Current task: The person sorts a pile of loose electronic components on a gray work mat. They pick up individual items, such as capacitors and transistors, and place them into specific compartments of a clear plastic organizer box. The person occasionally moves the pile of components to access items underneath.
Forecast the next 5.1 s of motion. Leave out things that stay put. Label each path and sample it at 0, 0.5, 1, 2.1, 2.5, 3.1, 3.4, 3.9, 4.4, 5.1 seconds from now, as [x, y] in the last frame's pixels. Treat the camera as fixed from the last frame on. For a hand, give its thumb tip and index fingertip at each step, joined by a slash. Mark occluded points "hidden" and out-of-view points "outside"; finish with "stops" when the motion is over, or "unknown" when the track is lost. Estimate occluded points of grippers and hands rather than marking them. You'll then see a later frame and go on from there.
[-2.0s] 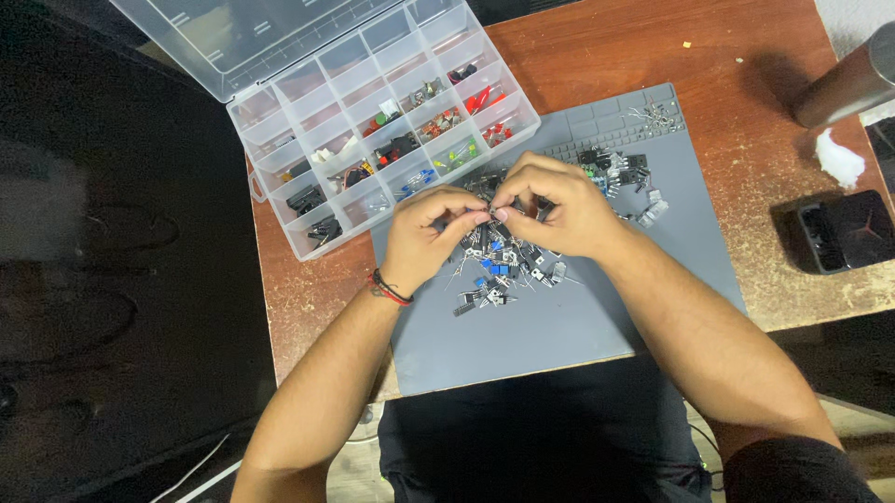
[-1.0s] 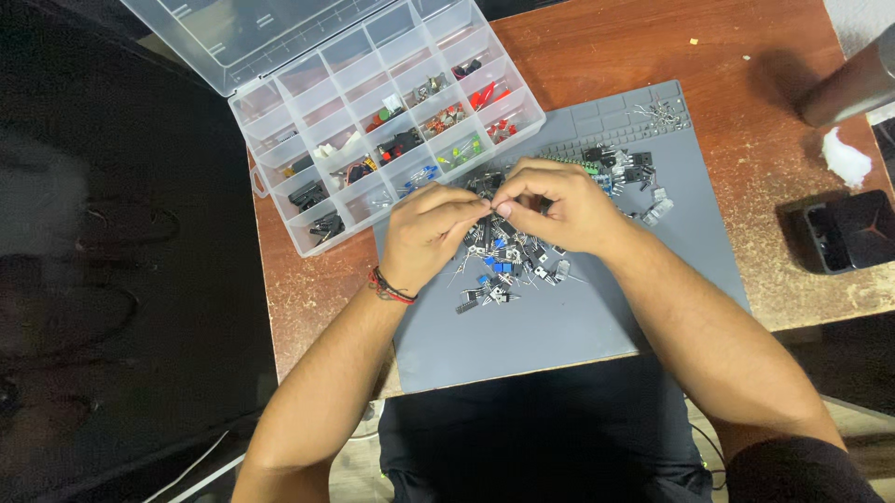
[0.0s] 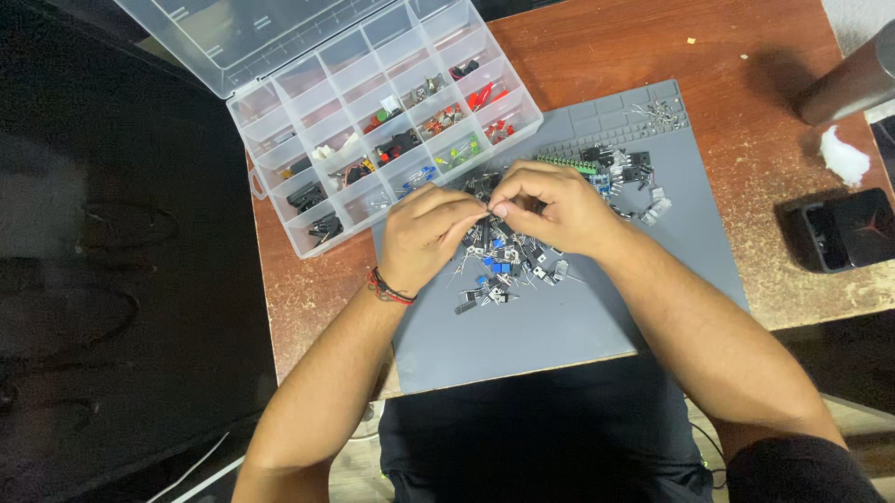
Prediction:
small black capacitor: [489, 210] [490, 208] [490, 210] [487, 195] [508, 173] [372, 160] hidden hidden hidden hidden
left hand: [480, 206]/[488, 211] [484, 206]/[489, 211] [481, 208]/[488, 215] [473, 196]/[469, 177] [516, 280]/[473, 276] [515, 277]/[478, 274] [467, 216]/[487, 196] [419, 198]/[428, 176] [471, 222]/[479, 213] [479, 236]/[498, 222]
right hand: [495, 204]/[496, 209] [495, 202]/[500, 207] [495, 204]/[499, 212] [500, 190]/[498, 190] [512, 168]/[510, 170] [383, 172]/[374, 160] [513, 133]/[503, 114] [557, 141]/[553, 140] [553, 137]/[548, 141] [552, 133]/[549, 141]

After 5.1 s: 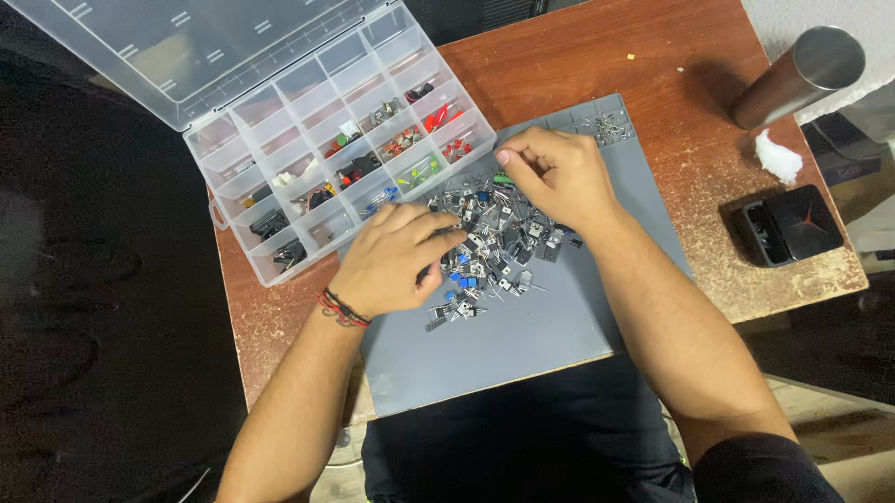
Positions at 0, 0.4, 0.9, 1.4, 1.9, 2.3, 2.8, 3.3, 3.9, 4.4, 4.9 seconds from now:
small black capacitor: hidden [453, 253] [432, 233] [450, 224] [452, 225] [449, 221] [452, 224] [453, 224] [449, 225] stops
left hand: [440, 255]/[459, 240] [451, 254]/[444, 251] [435, 226]/[434, 224] [444, 228]/[443, 219] [444, 228]/[444, 226] [442, 223]/[442, 216] [441, 225]/[446, 218] [443, 226]/[449, 217] [442, 225]/[445, 217] stops
right hand: [504, 151]/[501, 159] [504, 151]/[502, 158] [506, 153]/[501, 159] [470, 219]/[466, 216] [468, 218]/[477, 231] [463, 215]/[480, 227] [464, 220]/[478, 232] [467, 219]/[482, 231] [458, 219]/[474, 230] [463, 224]/[476, 235] [462, 219]/[466, 223]

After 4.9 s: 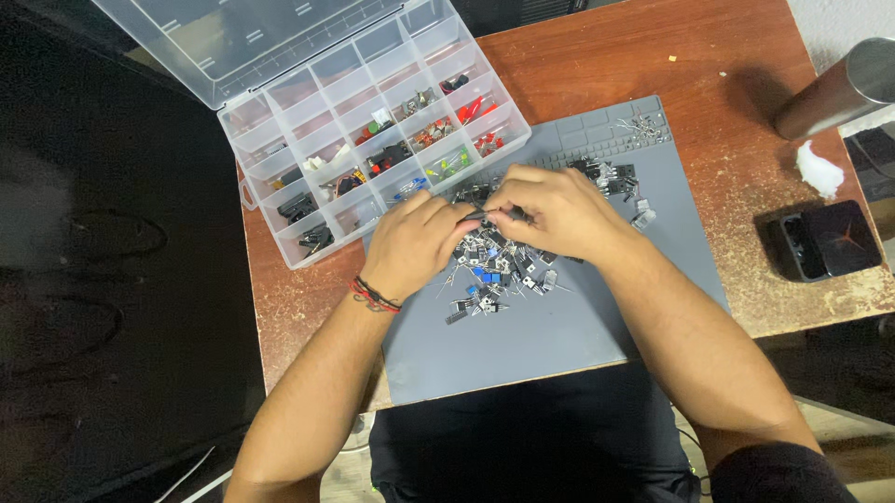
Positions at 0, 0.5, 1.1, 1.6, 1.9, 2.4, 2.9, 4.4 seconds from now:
right hand: [493, 212]/[497, 217] [490, 207]/[499, 222] [490, 200]/[501, 213] [496, 206]/[490, 205] [499, 205]/[493, 205] [499, 203]/[495, 194] [501, 206]/[493, 194] [599, 132]/[585, 123]

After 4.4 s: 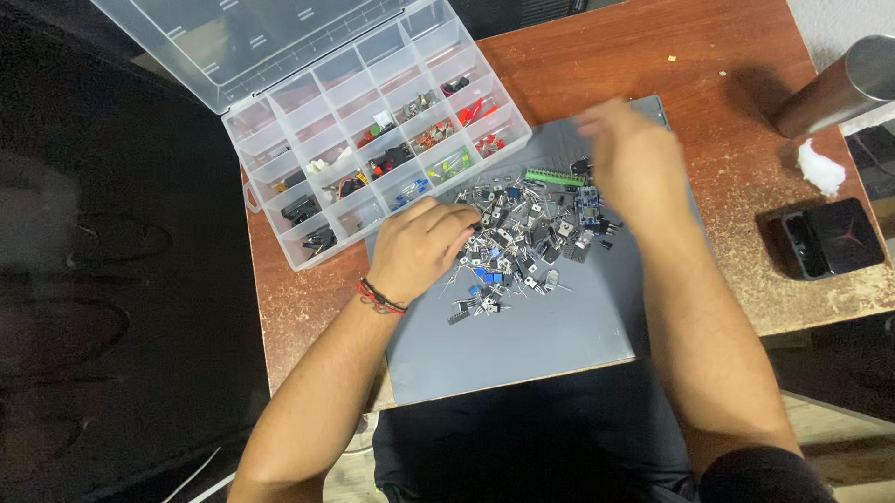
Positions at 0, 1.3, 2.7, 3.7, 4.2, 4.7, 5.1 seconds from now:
right hand: [598, 132]/[584, 123] [659, 124]/[661, 123] [666, 122]/[664, 126] [653, 123]/[645, 118] [673, 122]/[653, 113] [667, 129]/[651, 127] [656, 116]/[656, 130]

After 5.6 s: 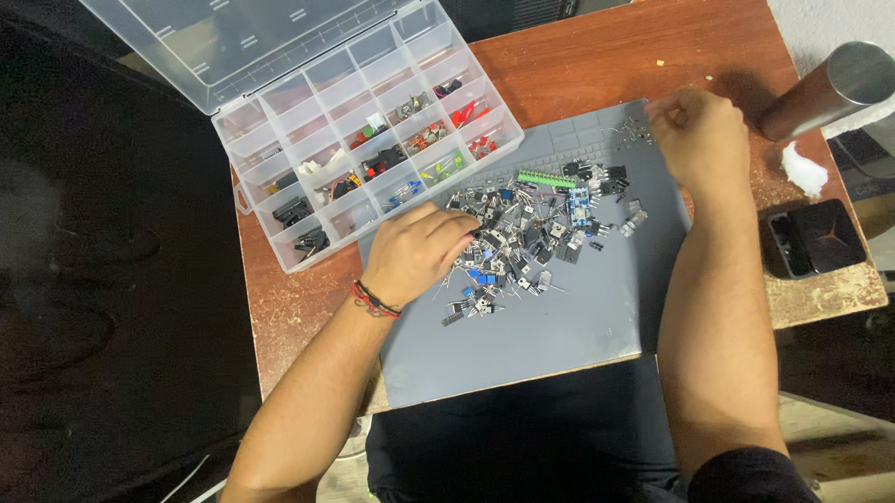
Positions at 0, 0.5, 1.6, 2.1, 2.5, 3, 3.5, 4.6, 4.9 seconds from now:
right hand: [655, 114]/[649, 118] [644, 136]/[637, 130] [628, 118]/[619, 118] [664, 121]/[669, 131] [659, 133]/[640, 131] [653, 125]/[651, 125] [652, 118]/[660, 137] [643, 117]/[633, 94] [517, 207]/[522, 202]

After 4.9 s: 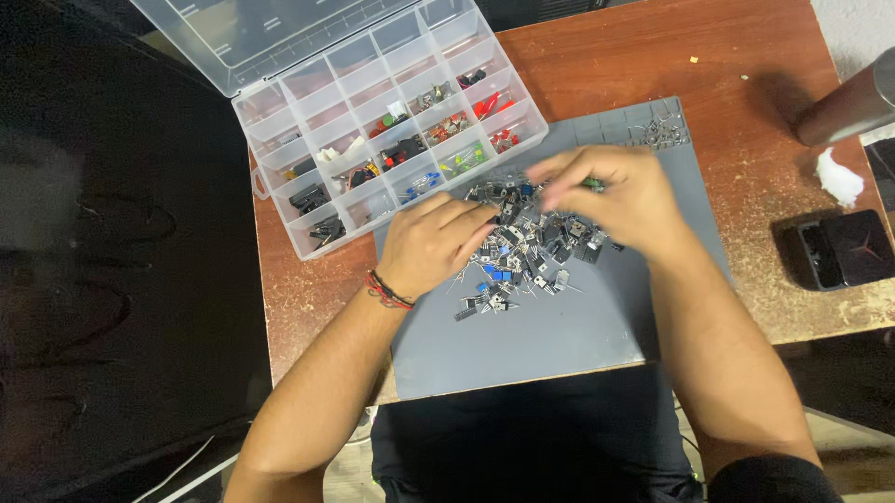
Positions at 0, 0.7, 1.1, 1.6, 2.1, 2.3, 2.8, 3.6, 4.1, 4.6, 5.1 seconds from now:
small black capacitor: [495, 219] [492, 215] [492, 206] [492, 212] [494, 209] [491, 209] [480, 192] hidden hidden hidden hidden
left hand: [490, 223]/[497, 212] [487, 220]/[492, 211] [483, 217]/[488, 203] [481, 215]/[490, 204] [472, 215]/[484, 211] [469, 216]/[481, 210] [528, 300]/[484, 288] [525, 300]/[509, 275] [475, 226]/[484, 215] [461, 213]/[471, 205] [481, 235]/[490, 221]
right hand: [540, 204]/[546, 199] [502, 210]/[498, 205] [505, 204]/[506, 203] [505, 209]/[506, 203] [502, 206]/[506, 223] [500, 205]/[497, 225] [486, 192]/[489, 189] [334, 207]/[322, 165] [516, 173]/[514, 175] [516, 176]/[524, 184] [552, 166]/[553, 161]

